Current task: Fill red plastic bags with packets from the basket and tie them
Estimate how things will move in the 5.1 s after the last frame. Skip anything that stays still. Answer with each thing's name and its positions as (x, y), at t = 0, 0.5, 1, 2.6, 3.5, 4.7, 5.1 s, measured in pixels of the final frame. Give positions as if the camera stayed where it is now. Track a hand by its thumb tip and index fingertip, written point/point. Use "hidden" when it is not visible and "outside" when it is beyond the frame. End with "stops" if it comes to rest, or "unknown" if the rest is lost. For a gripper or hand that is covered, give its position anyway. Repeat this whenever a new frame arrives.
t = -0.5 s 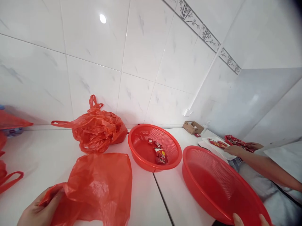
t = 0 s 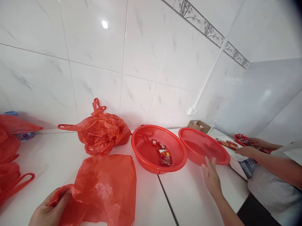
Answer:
red plastic bag: hidden hidden (104, 191) (124, 193) (115, 196) (112, 173) (115, 176)
red plastic basket: (203, 147) (189, 135) stops
red plastic basket: (159, 149) (159, 149) (188, 175) (200, 171) stops
right hand: (204, 164)/(207, 157) (172, 171)/(169, 162) (213, 216)/(208, 198) (139, 189)/(136, 181) (136, 176)/(133, 170) (129, 179)/(120, 183) (123, 171)/(125, 166)

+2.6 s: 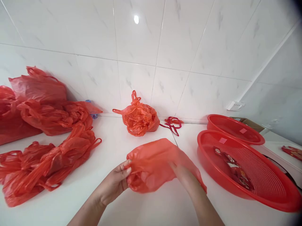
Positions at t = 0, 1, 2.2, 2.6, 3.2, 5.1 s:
red plastic bag: (158, 164) (150, 166) (148, 149) (149, 153) (148, 156) (151, 157)
bunch of red snack packets: (238, 173) (238, 173) (238, 173) (238, 173) (238, 173) (225, 177)
left hand: (133, 169)/(135, 167) (136, 155)/(140, 158) (144, 156)/(148, 153) (149, 165)/(146, 173) (136, 150)/(134, 146) (134, 150)/(133, 151)
right hand: (169, 166)/(166, 161) (166, 157)/(163, 152) (160, 157)/(153, 158) (154, 150)/(155, 147) (153, 161)/(154, 148) (238, 167)/(237, 168)

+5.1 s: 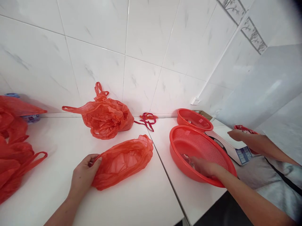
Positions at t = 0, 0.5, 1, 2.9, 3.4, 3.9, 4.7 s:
bunch of red snack packets: (192, 163) (191, 154) (190, 143) (119, 158) stops
small snack packet: (185, 157) (185, 157) (185, 157) (185, 157) (184, 152) (182, 146) (115, 154)
left hand: (101, 159)/(100, 159) (102, 158)/(100, 159) (99, 159)/(100, 160) (100, 156)/(99, 156) (100, 156)/(99, 156) (99, 156)/(99, 155) (99, 157)/(99, 153)

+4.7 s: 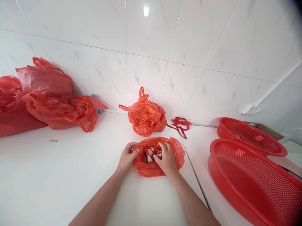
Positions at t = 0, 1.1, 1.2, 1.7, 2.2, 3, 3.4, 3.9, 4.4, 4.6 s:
red plastic bag: (157, 158) (156, 158) (156, 158) (157, 157) (159, 152) (161, 153) (162, 153) (167, 157) (157, 159) (159, 163)
left hand: (139, 149)/(138, 146) (142, 159)/(139, 142) (141, 157)/(139, 142) (138, 152)/(135, 142) (138, 139)/(133, 134) (139, 138)/(136, 129) (141, 133)/(136, 124) (138, 126)/(138, 120) (102, 140)/(113, 129) (129, 172)/(130, 149)
right hand: (156, 155)/(158, 144) (159, 156)/(161, 147) (160, 156)/(162, 146) (178, 150)/(183, 140) (191, 146)/(186, 146) (199, 148)/(190, 138) (185, 153)/(179, 143) (200, 147)/(197, 143) unknown

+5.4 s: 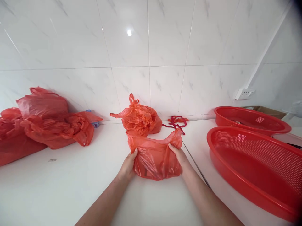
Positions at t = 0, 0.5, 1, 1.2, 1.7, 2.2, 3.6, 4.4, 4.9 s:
red plastic bag: (156, 158) (150, 161) (150, 163) (151, 167) (148, 173) (147, 179) (149, 175) (153, 173) (150, 167)
left hand: (139, 149)/(141, 148) (140, 156)/(146, 149) (136, 149)/(140, 150) (137, 151)/(140, 153) (140, 153)/(142, 156) (147, 160)/(147, 159) (140, 155)/(140, 155) (143, 163)/(147, 160) (129, 152)/(132, 150)
right hand: (169, 144)/(166, 145) (160, 142)/(160, 148) (159, 145)/(157, 145) (156, 146)/(156, 146) (158, 143)/(149, 154) (144, 158)/(142, 155) (148, 161)/(149, 154) (154, 155)/(150, 149) (162, 147)/(162, 142)

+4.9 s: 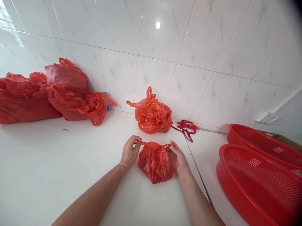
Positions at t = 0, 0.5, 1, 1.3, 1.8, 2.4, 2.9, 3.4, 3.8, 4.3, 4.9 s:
red plastic bag: (156, 163) (154, 159) (153, 158) (153, 158) (152, 159) (154, 159) (156, 162) (96, 130) (74, 135) (59, 132) (60, 135)
left hand: (139, 142)/(142, 142) (127, 137)/(131, 135) (124, 139)/(130, 138) (125, 141)/(130, 139) (130, 135)/(134, 135) (142, 143)/(141, 147) (143, 159)/(155, 150) (95, 134)/(90, 125) (92, 133)/(78, 127) (84, 133)/(63, 123) (141, 110)/(136, 92)
right hand: (171, 147)/(172, 142) (177, 146)/(177, 144) (182, 143)/(182, 145) (180, 144)/(178, 143) (160, 151)/(160, 151) (165, 148)/(166, 153) (161, 149)/(160, 151) (162, 151)/(161, 153) (162, 152)/(161, 153) (163, 151)/(161, 152) (165, 151)/(162, 152)

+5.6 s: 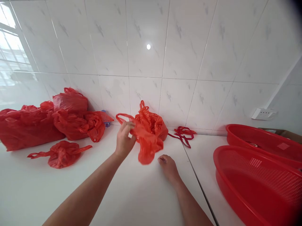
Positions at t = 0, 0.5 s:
crumpled red plastic bag: (146, 139) (149, 175)
left hand: (133, 133)/(136, 131) (136, 167)/(139, 169)
right hand: (161, 159)/(159, 162) (155, 162)/(155, 162)

